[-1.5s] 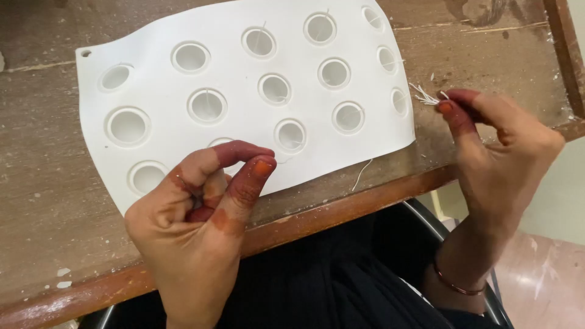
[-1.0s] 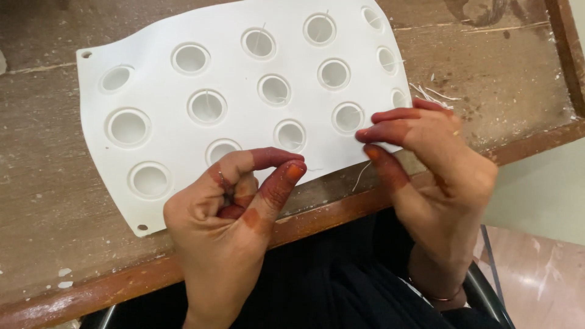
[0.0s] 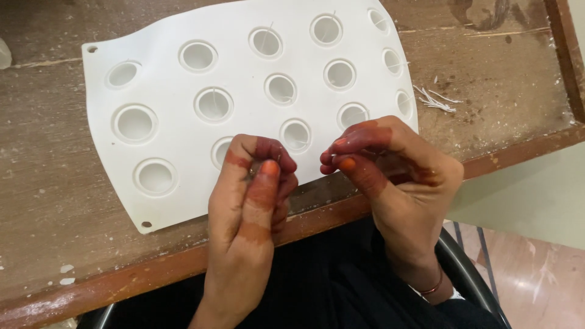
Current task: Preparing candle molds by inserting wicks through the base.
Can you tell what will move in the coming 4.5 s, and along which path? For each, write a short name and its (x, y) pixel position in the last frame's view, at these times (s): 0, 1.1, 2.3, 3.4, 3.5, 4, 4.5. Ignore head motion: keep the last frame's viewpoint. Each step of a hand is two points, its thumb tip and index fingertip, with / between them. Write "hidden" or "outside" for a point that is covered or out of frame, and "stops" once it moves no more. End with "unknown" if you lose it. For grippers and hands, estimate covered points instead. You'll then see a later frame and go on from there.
long metal needle: (277, 160) (294, 182) (297, 180) (273, 216) (271, 220) (270, 203) (273, 220)
single white wick: (333, 157) (325, 161) (324, 158) (320, 163) (322, 165) (321, 171) (320, 178)
left hand: (270, 165)/(286, 163) (309, 179)/(316, 167) (312, 178)/(312, 162) (312, 177)/(303, 165) (310, 179)/(302, 164) (309, 182)/(296, 168) (316, 175)/(293, 169)
right hand: (338, 152)/(342, 149) (333, 167)/(337, 159) (331, 165)/(338, 157) (326, 165)/(332, 148) (328, 166)/(334, 151) (325, 178)/(333, 168) (327, 180)/(335, 165)

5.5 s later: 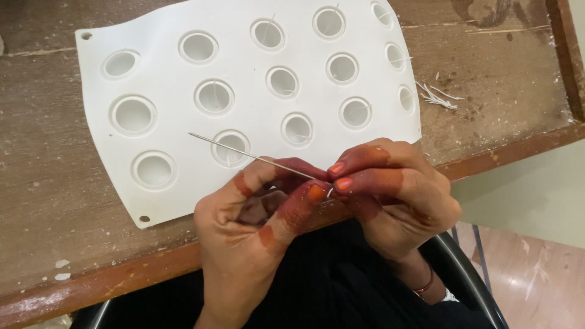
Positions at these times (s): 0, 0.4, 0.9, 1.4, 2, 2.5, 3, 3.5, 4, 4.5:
white silicone candle mold: (251, 97) (251, 97) (251, 97) (251, 97) (251, 97) (251, 97) (251, 97) (251, 97) (251, 97) (267, 93)
long metal needle: (258, 158) (263, 161) (244, 160) (245, 173) (250, 157) (248, 153) (261, 167) (272, 187) (366, 123) (391, 111)
single white wick: (330, 192) (332, 198) (325, 187) (326, 183) (323, 178) (325, 179) hidden hidden hidden hidden
left hand: (318, 189)/(315, 170) (320, 194)/(321, 180) (316, 185)/(301, 174) (315, 183)/(305, 167) (313, 180)/(302, 171) (311, 176)/(303, 167) (322, 177)/(306, 168) (322, 184)/(305, 174) (180, 113)/(146, 84) (195, 42)/outside
right hand: (337, 184)/(349, 180) (326, 184)/(344, 177) (318, 210)/(337, 164) (327, 177)/(340, 166) (328, 183)/(338, 175) (330, 186)/(347, 150) (335, 173)/(333, 159) (335, 179)/(329, 168) (423, 146)/(426, 136) (448, 138)/(451, 133)

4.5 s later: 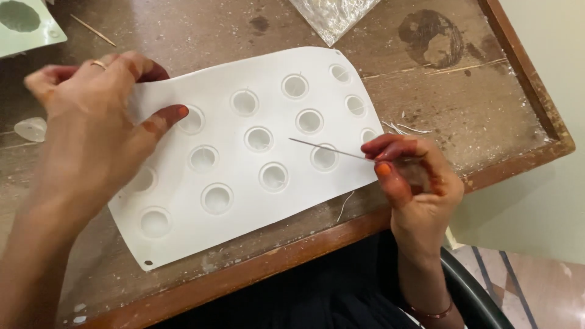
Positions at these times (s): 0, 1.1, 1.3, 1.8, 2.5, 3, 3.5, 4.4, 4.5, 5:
white silicone candle mold: (242, 148) (275, 190) (272, 189) (259, 196) (238, 198) (246, 203) (251, 208) (255, 209) stops
long metal needle: (333, 150) hidden hidden (311, 236) (283, 264) (348, 211) (309, 206) (302, 210) (301, 210) (289, 212)
left hand: (179, 122)/(152, 93) (291, 322)/(273, 294) (266, 275)/(239, 259) (223, 264)/(202, 221) (197, 206)/(188, 181) (228, 222)/(209, 193) (241, 232)/(221, 196) (246, 229)/(229, 200) stops
right hand: (378, 164)/(383, 159) (313, 209)/(331, 209) (312, 217)/(329, 214) (311, 235)/(329, 235) (327, 255)/(337, 256) (426, 191)/(443, 195) (372, 205)/(396, 201) (366, 201)/(391, 198) (365, 198)/(392, 195) (350, 192)/(377, 192)

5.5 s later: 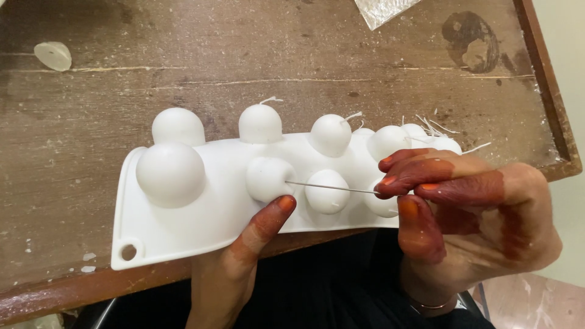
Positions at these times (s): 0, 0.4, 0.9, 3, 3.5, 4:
long metal needle: (336, 188) (331, 189) (328, 189) (353, 167) (332, 167) (338, 147)
single white wick: hidden hidden hidden (432, 160) (401, 156) (367, 150)
right hand: (415, 177)/(444, 186) (402, 180)/(428, 193) (382, 179)/(409, 187) (398, 140)/(429, 141) (377, 151)/(407, 148) (358, 189)/(415, 136)

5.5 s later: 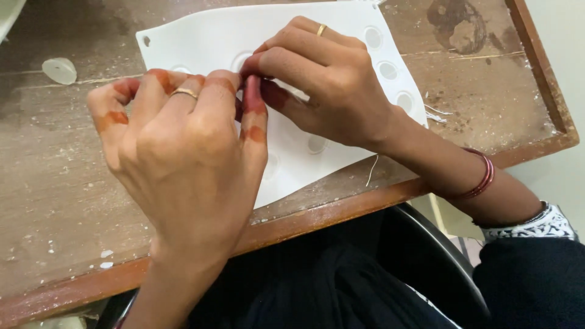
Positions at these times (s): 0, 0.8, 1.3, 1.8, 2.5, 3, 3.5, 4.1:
white silicone candle mold: (288, 110) (284, 112) (274, 104) (271, 106) (266, 99) (270, 107) (272, 100) (272, 100)
long metal needle: hidden (234, 74) (240, 64) (242, 63) (249, 63) (276, 49) (295, 32) (291, 38)
single white wick: hidden hidden hidden hidden (273, 81) (225, 74) stops
left hand: (242, 102)/(224, 92) (241, 102)/(227, 19) (235, 105)/(212, 40) (232, 107)/(217, 50) (230, 97)/(222, 29) (234, 103)/(218, 38) (222, 84)/(216, 72) (236, 86)/(231, 79)
right hand: (261, 85)/(256, 68) (255, 75)/(250, 59) (262, 73)/(258, 61) (260, 72)/(262, 59) (271, 66)/(278, 57) (294, 45)/(303, 38) (318, 22)/(329, 12) (307, 31)/(320, 24)

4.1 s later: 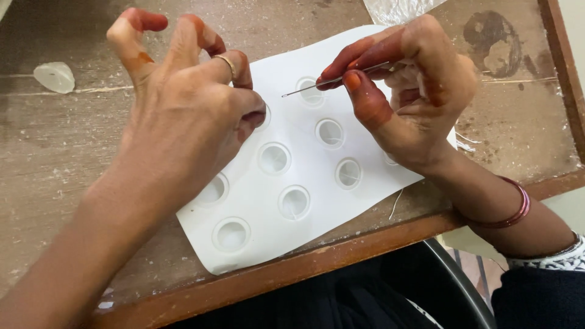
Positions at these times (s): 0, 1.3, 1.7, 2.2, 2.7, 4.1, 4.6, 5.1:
long metal needle: (336, 80) (336, 81) (327, 68) (315, 176) (86, 260) hidden hidden (321, 190)
bunch of short white wicks: (466, 143) (466, 143) (466, 143) (466, 143) hidden (450, 131) (465, 127) (387, 189)
left hand: (261, 116)/(257, 109) (243, 101)/(239, 91) (230, 62)/(223, 55) (314, 189)/(320, 176) (77, 241)/(84, 225) unknown
right hand: (352, 69)/(369, 64) (350, 70)/(364, 66) (345, 65)/(358, 60) (334, 230)/(359, 241) (404, 184)/(412, 151) (460, 145)/(468, 127) (483, 136)/(487, 129) (410, 184)/(425, 175)

